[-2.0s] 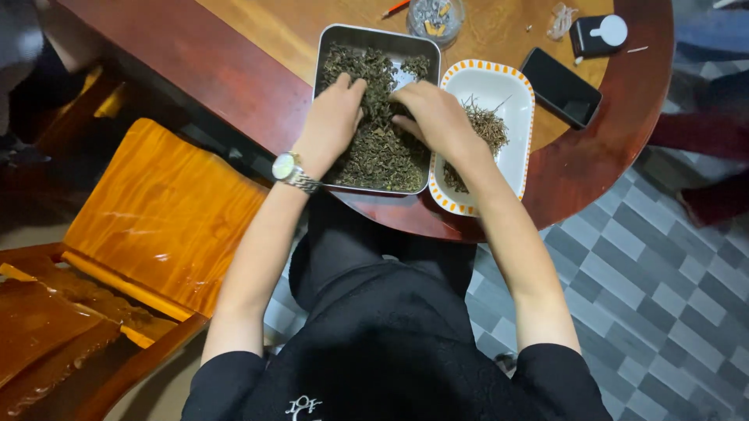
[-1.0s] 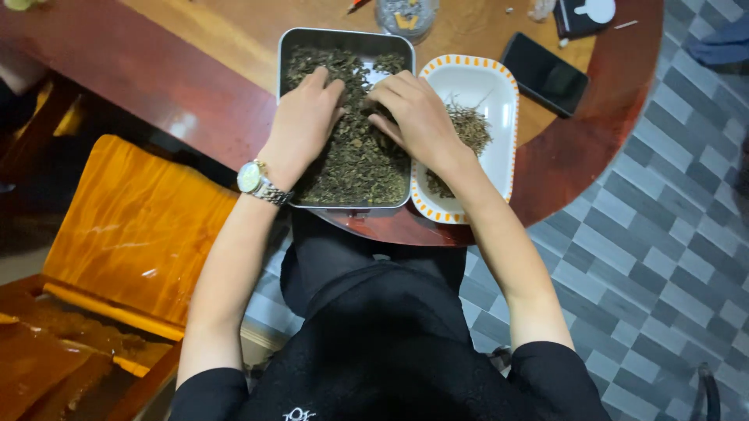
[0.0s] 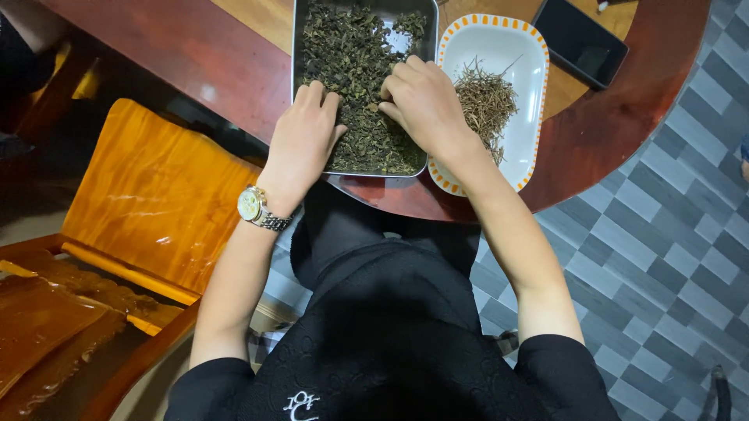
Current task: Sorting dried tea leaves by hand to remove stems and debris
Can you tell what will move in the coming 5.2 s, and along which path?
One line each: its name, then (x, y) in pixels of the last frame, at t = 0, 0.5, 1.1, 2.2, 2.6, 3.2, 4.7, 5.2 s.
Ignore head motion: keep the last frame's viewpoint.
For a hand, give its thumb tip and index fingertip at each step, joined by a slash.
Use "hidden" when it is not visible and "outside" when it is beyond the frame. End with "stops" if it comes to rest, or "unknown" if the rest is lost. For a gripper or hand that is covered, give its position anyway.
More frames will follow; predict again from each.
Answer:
pile of dried green tea leaves: (360, 91) (360, 91) (360, 85) (360, 85) (365, 92) (373, 84) (375, 86) (374, 90)
left hand: (342, 132)/(333, 114) (352, 124)/(345, 115) (387, 121)/(389, 115) (360, 115)/(363, 116) (350, 120)/(335, 120) (396, 142)/(388, 103) (381, 131)/(374, 125) (377, 118)/(370, 120)
right hand: (382, 107)/(390, 98) (389, 107)/(395, 109) (388, 119)/(393, 118) (368, 125)/(372, 127) (457, 115)/(461, 121) (506, 131)/(506, 139) (477, 127)/(480, 134) (476, 127)/(479, 136)

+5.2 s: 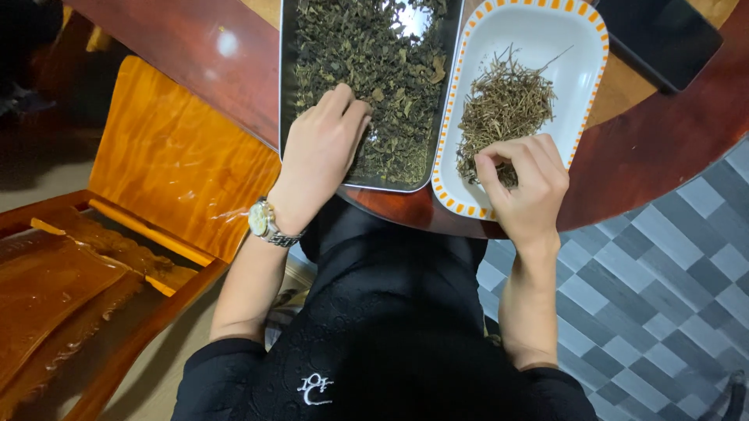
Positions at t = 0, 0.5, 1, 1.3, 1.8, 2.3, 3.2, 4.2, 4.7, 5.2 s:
left hand: (369, 119)/(362, 121) (378, 134)/(369, 126) (407, 142)/(412, 130) (390, 125)/(387, 107) (394, 132)/(415, 55) (376, 63)/(395, 41) (415, 95)/(424, 69) (383, 131)/(373, 116) (371, 139)/(370, 134) (364, 139)/(355, 135)
right hand: (481, 147)/(484, 156) (477, 153)/(482, 160) (481, 157)/(485, 163) (481, 157)/(484, 163) (465, 159)/(469, 162) (463, 157)/(467, 162) (491, 157)/(506, 142) (423, 61)/(433, 53) (398, 80)/(410, 69) (397, 99)/(406, 88)

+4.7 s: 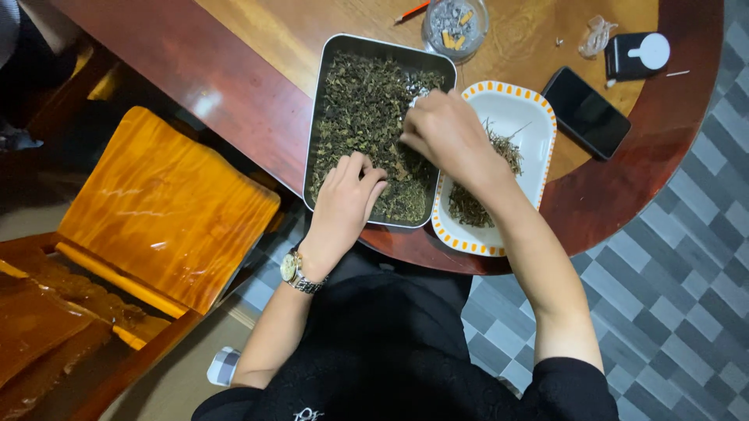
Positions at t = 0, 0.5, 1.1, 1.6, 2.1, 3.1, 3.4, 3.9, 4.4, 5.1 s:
left hand: (385, 183)/(383, 180) (377, 183)/(368, 181) (372, 174)/(367, 172) (370, 133)/(374, 130) (426, 165)/(429, 168) (508, 205)/(505, 204) (451, 193)/(454, 189) (377, 199)/(380, 195) (351, 207)/(352, 205) (288, 186)/(284, 188)
right hand: (403, 140)/(414, 132) (400, 155)/(408, 147) (428, 153)/(430, 152) (486, 203)/(486, 200) (507, 207)/(503, 202) (514, 221)/(506, 211) (465, 198)/(467, 196) (402, 198)/(404, 190) (428, 194)/(431, 192) (325, 156)/(332, 142)

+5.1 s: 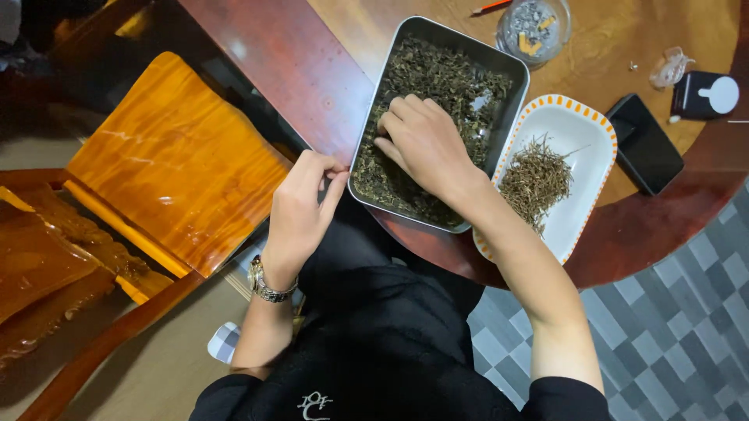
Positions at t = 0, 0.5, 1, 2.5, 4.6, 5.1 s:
pile of dried green tea leaves: (433, 129) (436, 125) (437, 128) (447, 138) (488, 123) (474, 163)
left hand: (346, 171)/(342, 173) (356, 172)/(350, 166) (359, 174)/(352, 168) (401, 139)/(405, 141) unknown
right hand: (379, 145)/(389, 131) (375, 138)/(385, 133) (375, 142)/(386, 139) (491, 219)/(496, 221) unknown

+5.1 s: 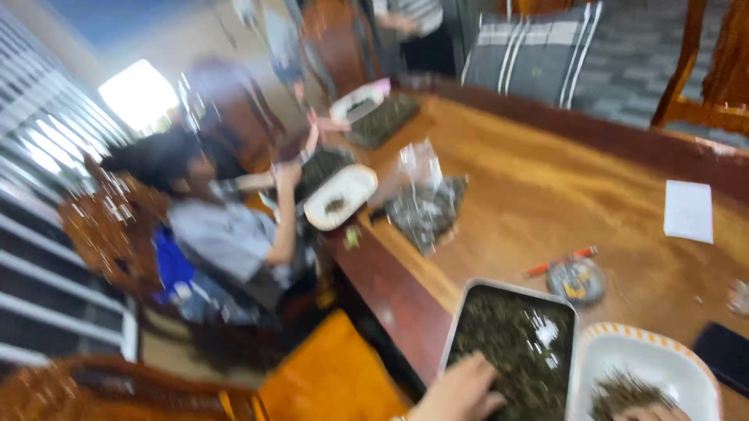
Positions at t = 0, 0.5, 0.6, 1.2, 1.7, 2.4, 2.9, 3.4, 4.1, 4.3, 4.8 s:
pile of dried green tea leaves: (515, 357) (501, 341) (497, 340) (496, 338) (493, 335) (484, 335) (476, 329) (478, 330) (475, 329) (468, 326) (478, 330)
left hand: (504, 403)/(494, 376) (495, 396)/(489, 367) (500, 396)/(489, 362) (494, 368)/(499, 340) (489, 379)/(495, 367) (510, 406)/(504, 395) outside outside outside outside/(521, 419) (503, 409)/(497, 409)
right hand: outside/(615, 412) (534, 409)/(544, 364) (519, 402)/(525, 348) (517, 368)/(513, 345) (519, 371)/(518, 355) (489, 336)/(489, 328) (467, 368)/(471, 353) (467, 365)/(473, 358) (475, 376)/(483, 370) (502, 359)/(496, 343) (517, 369)/(506, 351)

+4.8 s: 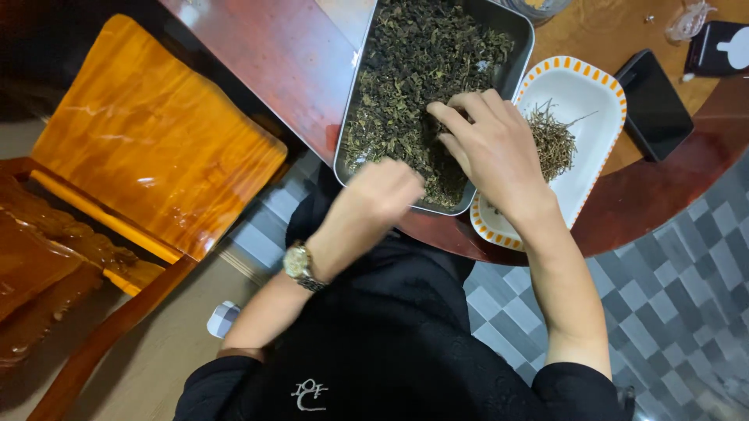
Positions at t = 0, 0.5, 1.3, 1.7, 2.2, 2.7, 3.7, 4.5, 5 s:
left hand: (420, 187)/(413, 187) (406, 156)/(413, 124) (406, 149)/(402, 142) (423, 153)/(430, 121) (421, 152)/(415, 132) stops
right hand: (442, 135)/(436, 112) (456, 175)/(465, 170) (452, 153)/(468, 120) (457, 143)/(466, 107) (448, 108)/(438, 53) (443, 115)/(442, 84) (441, 131)/(436, 107) (465, 61)/(469, 28) (433, 123)/(442, 65)

